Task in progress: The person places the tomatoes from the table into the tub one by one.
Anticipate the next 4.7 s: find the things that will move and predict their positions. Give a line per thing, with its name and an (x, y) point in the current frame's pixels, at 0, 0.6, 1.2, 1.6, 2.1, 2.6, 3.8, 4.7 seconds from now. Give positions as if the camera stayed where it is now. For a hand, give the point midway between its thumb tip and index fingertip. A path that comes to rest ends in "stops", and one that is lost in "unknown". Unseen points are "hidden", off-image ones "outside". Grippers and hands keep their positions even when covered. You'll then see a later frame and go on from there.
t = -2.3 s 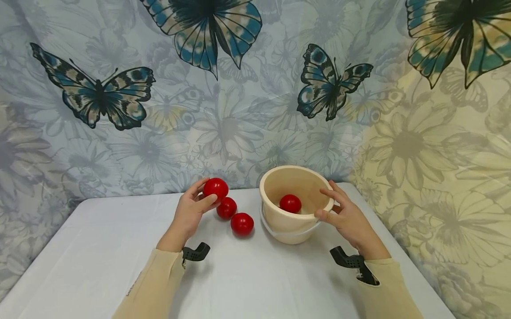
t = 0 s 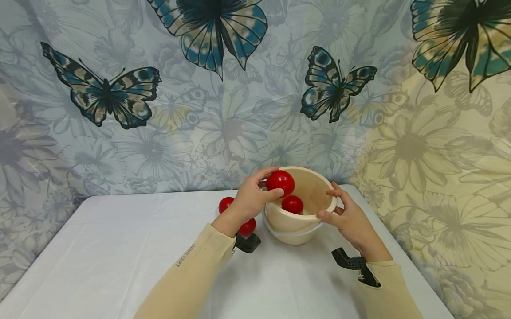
red tomato: (280, 183) (281, 184) (309, 208) stops
left hand: (288, 178) (287, 178) (288, 181) (289, 183) (293, 192) (246, 210) (200, 227) (218, 212)

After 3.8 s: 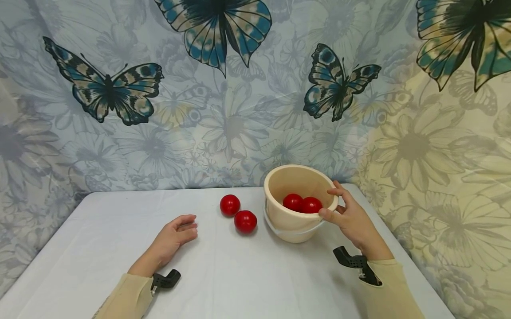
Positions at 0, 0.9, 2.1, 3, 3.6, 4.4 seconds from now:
left hand: (201, 224) (220, 209) (238, 201) (233, 203) (224, 201) (227, 198)

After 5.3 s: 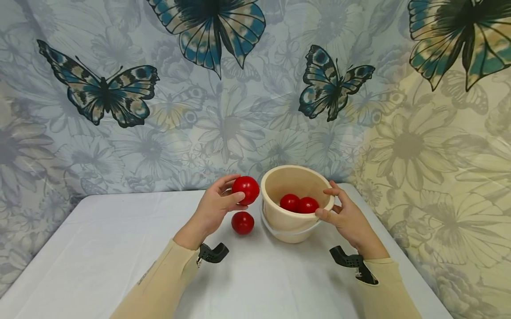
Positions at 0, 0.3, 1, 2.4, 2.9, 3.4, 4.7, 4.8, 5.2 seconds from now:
red tomato: (245, 190) (256, 182) (272, 178) (279, 196) stops
left hand: (249, 184) (261, 176) (280, 172) (288, 177) (288, 179) (287, 180) (214, 212) (211, 216) (207, 226)

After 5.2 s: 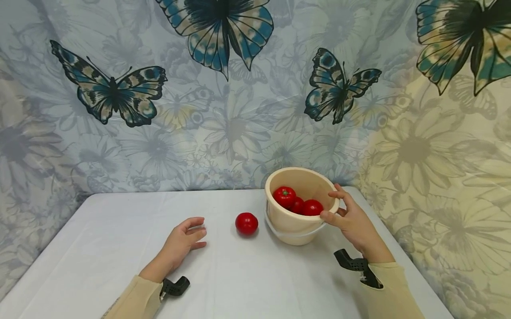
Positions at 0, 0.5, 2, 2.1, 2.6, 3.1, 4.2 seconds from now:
red tomato: (247, 223) (247, 223) (247, 223) (247, 223) (245, 223) (243, 222) (246, 203)
left hand: (211, 227) (220, 227) (256, 219) (256, 219) (254, 219) (251, 217) (253, 196)

